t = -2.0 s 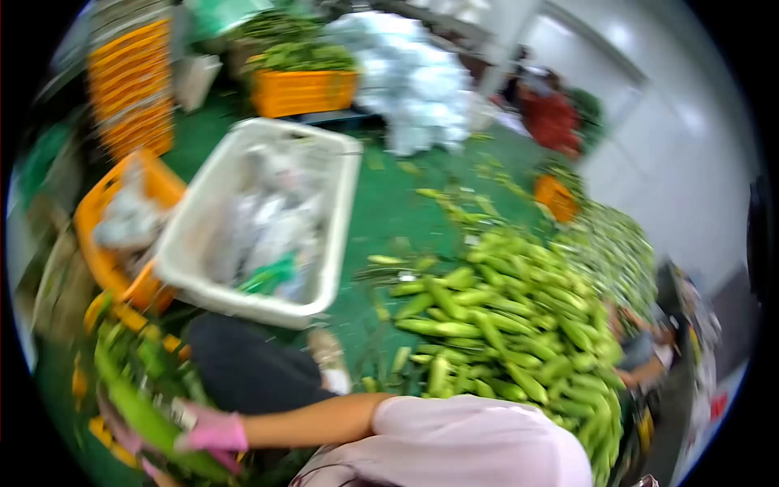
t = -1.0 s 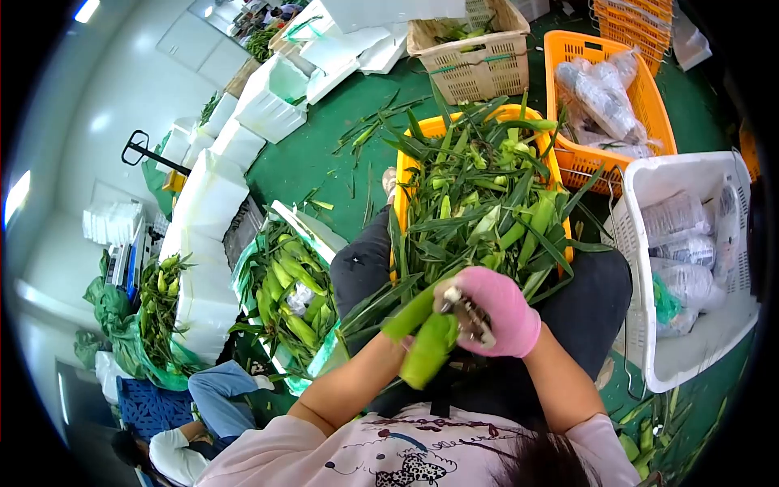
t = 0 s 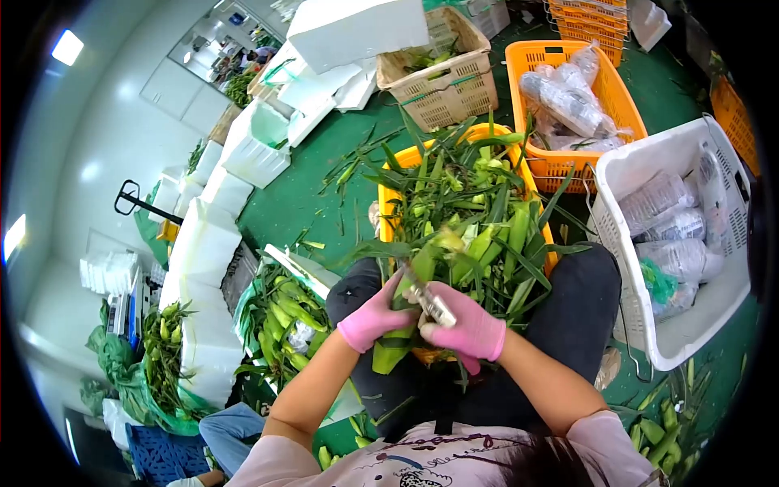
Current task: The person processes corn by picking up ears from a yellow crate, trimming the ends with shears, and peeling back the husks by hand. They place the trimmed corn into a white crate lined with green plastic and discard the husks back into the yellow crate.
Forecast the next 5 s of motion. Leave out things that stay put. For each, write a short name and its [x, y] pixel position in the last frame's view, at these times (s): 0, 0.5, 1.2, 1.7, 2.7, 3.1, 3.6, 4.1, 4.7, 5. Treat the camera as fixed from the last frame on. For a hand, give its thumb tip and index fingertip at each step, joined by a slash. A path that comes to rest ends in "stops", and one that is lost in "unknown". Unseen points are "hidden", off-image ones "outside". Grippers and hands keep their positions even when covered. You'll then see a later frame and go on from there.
pruning shears with pink handles: [428, 300] [447, 287] [449, 299] [441, 312] [435, 324] [446, 378] [468, 366] [413, 372] [444, 323] [462, 341]
ear of corn in green husk: [402, 314] [395, 283] [382, 313] [372, 314] [380, 342] [337, 482] hidden hidden hidden hidden
ear of corn in green husk: hidden hidden hidden hidden hidden hidden hidden [298, 358] [383, 307] [398, 328]
left hand: [414, 316]/[409, 267] [383, 282]/[401, 262] [378, 329]/[392, 288] [367, 298]/[385, 291] [363, 340]/[403, 326] [338, 478]/[341, 473] [271, 448]/[265, 443] [296, 350]/[295, 353] [374, 341]/[367, 289] [387, 362]/[415, 312]
right hand: [427, 330]/[416, 297] [440, 310]/[451, 279] [439, 324]/[431, 285] [430, 337]/[437, 299] [426, 354]/[421, 337] [445, 373]/[445, 372] [458, 381]/[453, 376] [408, 399]/[404, 382] [443, 344]/[442, 303] [456, 366]/[459, 362]

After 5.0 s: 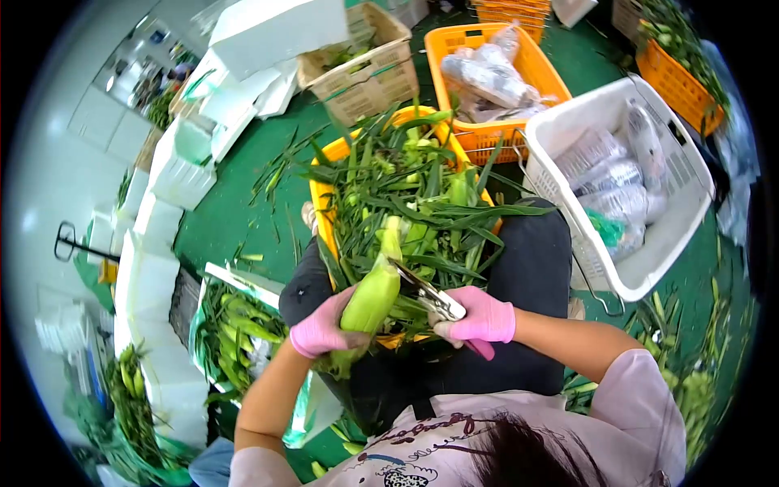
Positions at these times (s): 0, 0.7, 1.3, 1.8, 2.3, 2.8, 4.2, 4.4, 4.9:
pruning shears with pink handles: [438, 302] [463, 215] [422, 252] [460, 214] [427, 220] [414, 283] [434, 355] [430, 351] [418, 340]
ear of corn in green husk: [369, 304] [396, 275] [396, 241] [431, 237] [430, 239] [349, 318] outside hidden hidden
left hand: [368, 341]/[381, 285] [390, 295]/[397, 251] [372, 231]/[380, 231] [361, 188]/[358, 185] [409, 254]/[415, 215] [349, 266]/[382, 282] outside outside [269, 399]/[268, 406]
right hand: [439, 327]/[440, 324] [431, 251]/[424, 224] [410, 254]/[422, 225] [442, 231]/[426, 225] [437, 234]/[420, 247] [412, 316]/[391, 270] [407, 379]/[411, 368] [398, 385]/[403, 373] [387, 376]/[392, 364]

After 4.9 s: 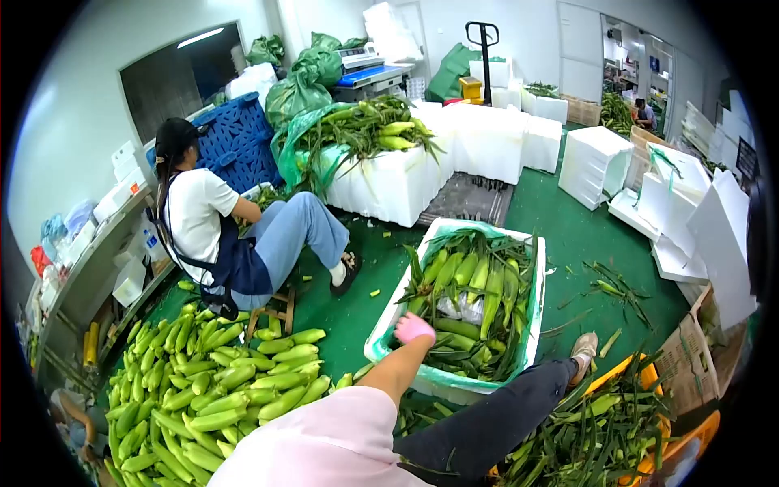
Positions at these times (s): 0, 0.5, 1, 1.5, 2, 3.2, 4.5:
ear of corn in green husk: hidden [522, 380] [591, 475] outside outside outside [571, 482]
left hand: [414, 320]/[405, 316] [508, 393]/[525, 391] outside/[577, 476] outside outside [593, 479]/[623, 461] [584, 485]/[589, 474]
right hand: outside/[482, 479] outside outside outside outside outside outside

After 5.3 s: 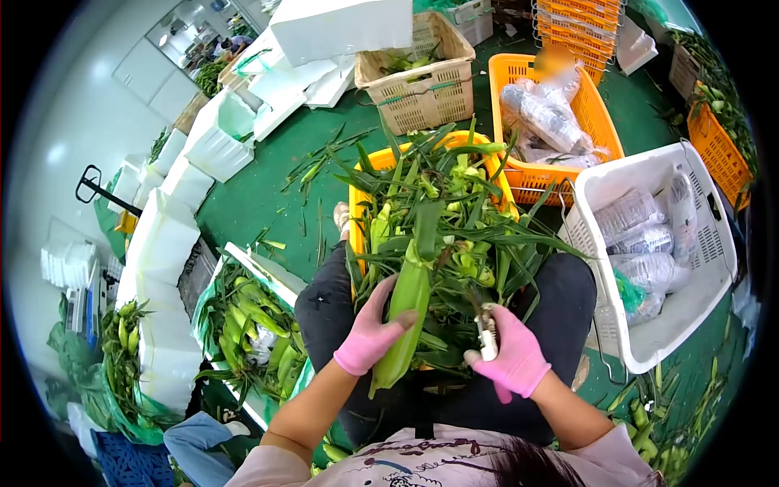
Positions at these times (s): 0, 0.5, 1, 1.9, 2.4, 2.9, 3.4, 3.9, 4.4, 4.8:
pruning shears with pink handles: [486, 331] [477, 319] [476, 317] [433, 386] [435, 386] [439, 387] [443, 388] [478, 347] [485, 336] [456, 387]
ear of corn in green husk: [402, 319] [398, 321] [365, 342] hidden hidden hidden hidden hidden hidden hidden
long ear of corn in green husk: hidden hidden hidden [232, 335] [240, 310] [233, 332] [323, 356] [379, 367] [382, 347] [368, 295]
left hand: [414, 318]/[403, 277] [407, 320]/[387, 277] [362, 373]/[362, 318] [253, 476]/[251, 466] [264, 311]/[254, 320] [240, 339]/[247, 332] [306, 334]/[329, 317] [373, 371]/[399, 343] [396, 359]/[391, 323] [346, 281]/[353, 251]
right hand: [470, 351]/[490, 305] [461, 348]/[453, 332] [465, 334]/[450, 327] [433, 402]/[423, 381] [409, 385]/[408, 371] [410, 395]/[403, 378] [430, 425]/[419, 366] [472, 371]/[450, 313] [477, 371]/[468, 353] [455, 426]/[429, 388]

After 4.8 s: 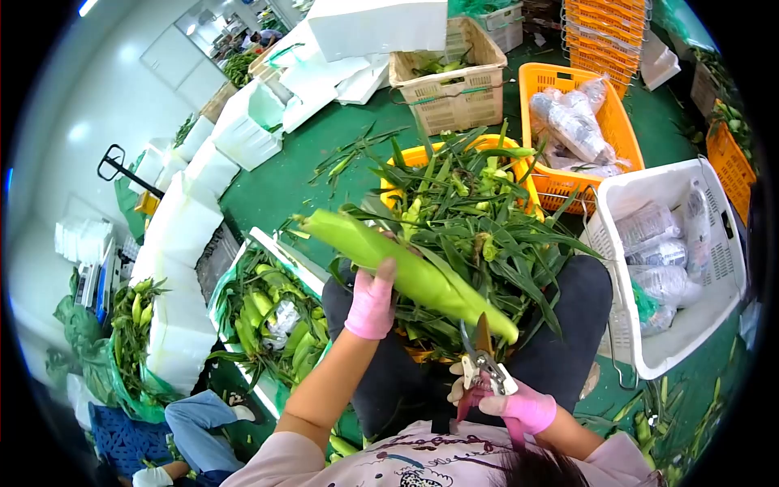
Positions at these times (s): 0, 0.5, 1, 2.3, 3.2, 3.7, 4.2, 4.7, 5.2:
pruning shears with pink handles: [483, 369] [473, 339] [464, 331] [519, 254] [582, 339] [586, 234] [562, 233] [566, 270] [500, 341]
long ear of corn in green husk: [408, 274] [393, 299] [419, 292] [391, 301] [508, 345] [534, 289] [516, 295] [494, 333] [415, 348]
left hand: [388, 259]/[391, 235] [406, 302]/[366, 291] [361, 293]/[379, 279] [385, 293]/[409, 286] [441, 265]/[454, 272] [479, 280]/[471, 246] [490, 285]/[476, 255] [508, 321]/[498, 288] [422, 316]/[456, 332]
right hand: [482, 405]/[455, 370] [457, 361]/[453, 332] [451, 346]/[463, 313] [481, 285]/[484, 256] [525, 359]/[560, 316] [567, 257]/[555, 236] [545, 244]/[530, 237] [533, 272]/[535, 255] [492, 377]/[484, 329]

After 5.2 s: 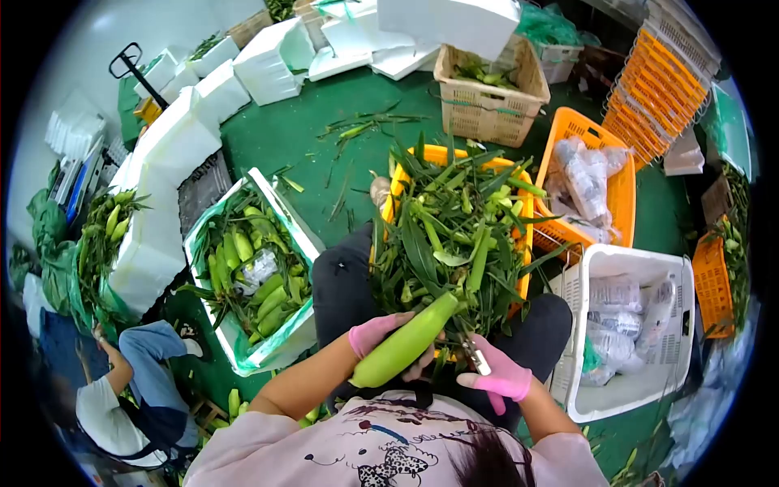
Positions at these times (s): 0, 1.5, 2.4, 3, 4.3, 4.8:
pruning shears with pink handles: [475, 354] [479, 328] [397, 367] [430, 342] [452, 324] [489, 324]
ear of corn in green husk: hidden hidden hidden hidden [361, 277] [441, 309]
left hand: [416, 314]/[441, 336] [416, 381]/[439, 331] outside [273, 285]/[264, 284] [352, 326]/[343, 274] [416, 348]/[427, 299]
right hand: [463, 382]/[462, 339] [449, 349]/[445, 330] [395, 386]/[393, 365] [409, 378]/[406, 360] [446, 353]/[449, 319] [488, 347]/[485, 310]

